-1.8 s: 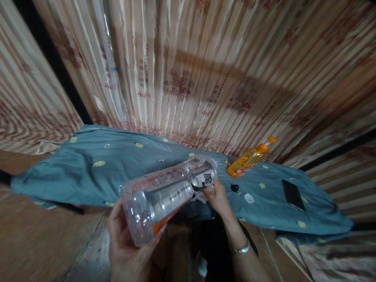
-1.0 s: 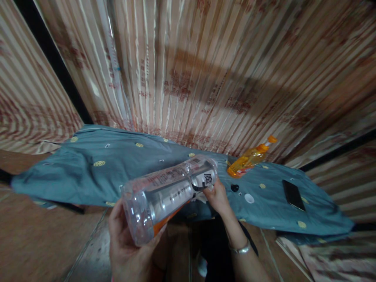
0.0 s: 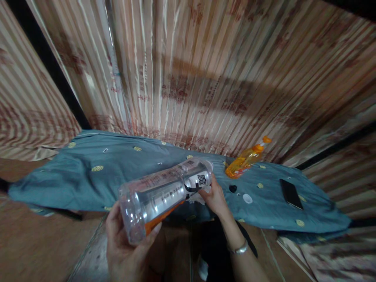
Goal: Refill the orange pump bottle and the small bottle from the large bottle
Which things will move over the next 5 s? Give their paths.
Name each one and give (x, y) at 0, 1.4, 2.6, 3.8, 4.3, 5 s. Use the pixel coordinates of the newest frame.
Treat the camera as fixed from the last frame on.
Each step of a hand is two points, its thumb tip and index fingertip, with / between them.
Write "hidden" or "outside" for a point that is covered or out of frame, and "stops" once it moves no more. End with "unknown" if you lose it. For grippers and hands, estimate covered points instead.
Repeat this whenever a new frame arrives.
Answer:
large clear bottle with silver and orange label: (166, 196) (168, 182) stops
left hand: (160, 216)/(125, 197) (156, 209)/(130, 183) (152, 202)/(127, 175) (155, 204)/(135, 180) (154, 201)/(132, 179) (156, 200)/(136, 173)

